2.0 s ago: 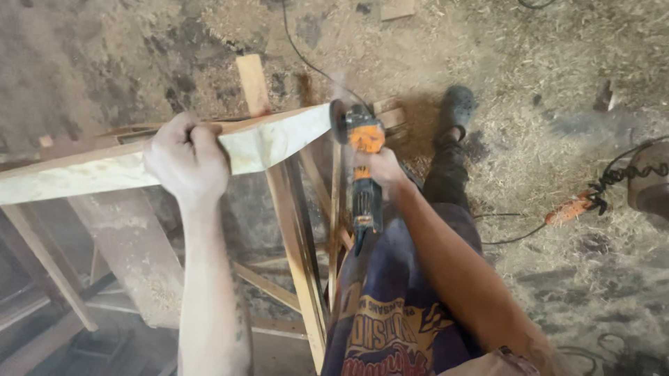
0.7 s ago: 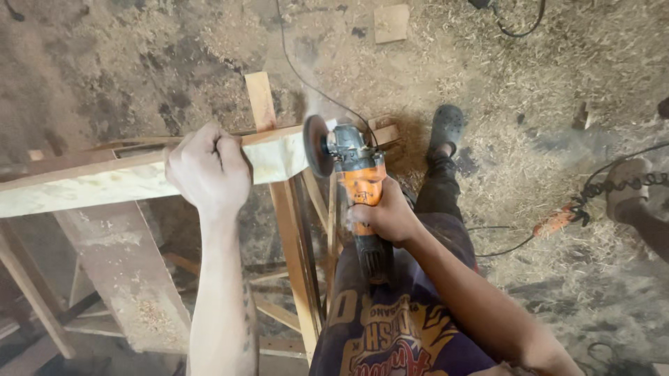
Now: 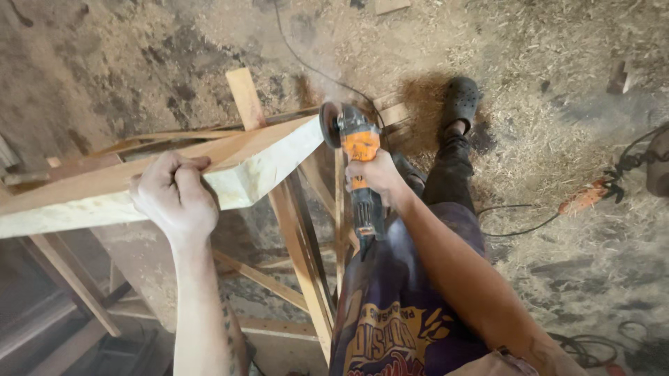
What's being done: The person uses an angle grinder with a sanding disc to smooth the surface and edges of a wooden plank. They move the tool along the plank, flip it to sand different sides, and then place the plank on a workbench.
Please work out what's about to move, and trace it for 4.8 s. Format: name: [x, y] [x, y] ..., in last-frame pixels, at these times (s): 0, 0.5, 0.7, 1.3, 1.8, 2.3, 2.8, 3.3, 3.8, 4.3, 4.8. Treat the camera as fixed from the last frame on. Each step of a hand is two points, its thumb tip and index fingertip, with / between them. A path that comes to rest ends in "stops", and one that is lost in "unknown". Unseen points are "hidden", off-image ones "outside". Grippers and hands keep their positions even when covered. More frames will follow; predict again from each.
orange and black angle grinder: [361, 157] [329, 201] [327, 213] [367, 160] [424, 140] outside outside outside outside outside outside
pale wooden plank: [125, 194] [120, 200] [113, 197] [136, 195] [132, 190] [116, 196] [127, 188] [176, 186] [178, 183] [212, 183] [244, 198]
left hand: [184, 165]/[203, 166] [188, 153]/[199, 161] [190, 148]/[199, 160] [186, 162]/[204, 163] [198, 159]/[205, 168] [186, 151]/[184, 165] [161, 152]/[146, 161] [181, 172]/[171, 212] [124, 136]/[114, 201] [82, 203]/[120, 239] [228, 256]/[250, 255]
right hand: [347, 170]/[347, 158] [318, 229]/[313, 198] [317, 246]/[313, 214] [355, 169]/[353, 158] [414, 146]/[413, 144] outside/[486, 5] outside outside outside outside outside

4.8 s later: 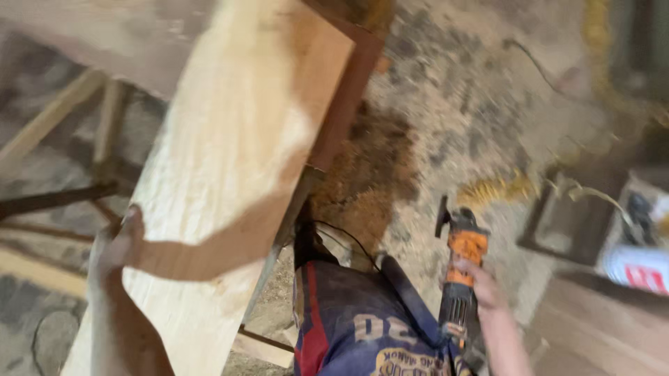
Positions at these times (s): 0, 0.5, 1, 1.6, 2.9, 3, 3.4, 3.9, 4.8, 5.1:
orange and black angle grinder: [464, 263] [445, 248] [479, 238] [513, 226] [468, 177] [463, 166] [500, 128] [485, 83] [394, 103] [386, 108]
pale wooden plank: [214, 188] [229, 198] [249, 210] [233, 212] [249, 216] stops
left hand: [134, 219]/[123, 226] [161, 196]/[154, 205] [205, 212]/[176, 224] [302, 220]/[282, 205] [492, 249]/[488, 224] [486, 239]/[482, 215] [512, 191]/[486, 154] [506, 119]/[492, 124] [397, 136]/[382, 127] [389, 142]/[373, 135]
right hand: [460, 269]/[455, 267] [447, 263]/[445, 255] [478, 242]/[471, 240] [501, 229]/[491, 225] [461, 168]/[450, 174] [463, 165]/[451, 171] [493, 141]/[482, 145] [476, 109]/[469, 116] [384, 125]/[388, 125] [376, 129]/[386, 122]

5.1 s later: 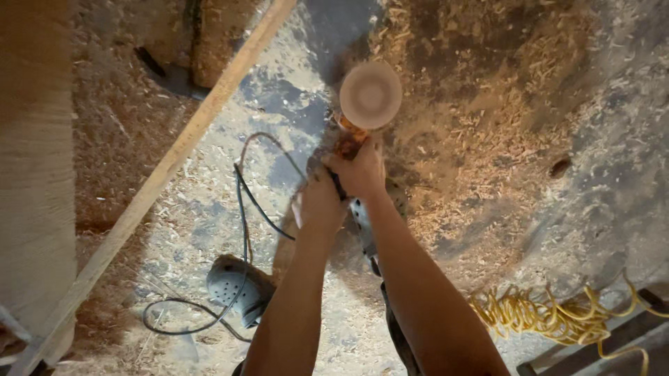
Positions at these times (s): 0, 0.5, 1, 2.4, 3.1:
orange and black angle grinder: [353, 134] [344, 164] stops
left hand: [347, 202]/[318, 173] [335, 302]/[326, 275] outside unknown
right hand: [327, 160]/[361, 139] [319, 227]/[347, 198] unknown

